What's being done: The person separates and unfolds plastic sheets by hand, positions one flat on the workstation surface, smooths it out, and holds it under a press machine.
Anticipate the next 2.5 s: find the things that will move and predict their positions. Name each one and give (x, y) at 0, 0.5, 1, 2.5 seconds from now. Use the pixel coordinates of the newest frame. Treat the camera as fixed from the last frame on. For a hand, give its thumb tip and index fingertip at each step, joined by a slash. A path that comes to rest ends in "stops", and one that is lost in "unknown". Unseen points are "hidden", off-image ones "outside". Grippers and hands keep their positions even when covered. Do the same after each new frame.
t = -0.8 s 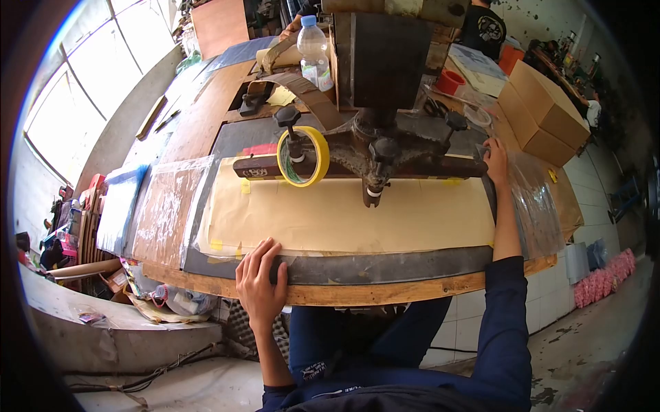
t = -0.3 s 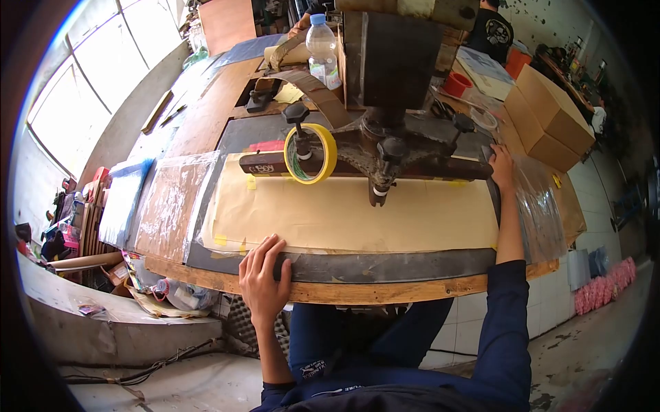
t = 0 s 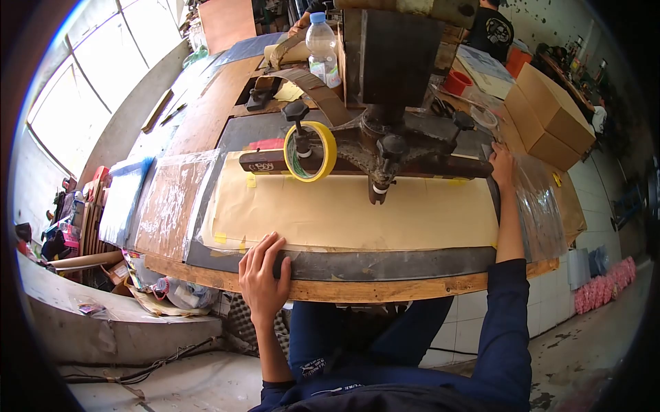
right hand: (494, 153)/(493, 142) (494, 154)/(492, 148) (542, 177)/(539, 172) (500, 166)/(494, 149)

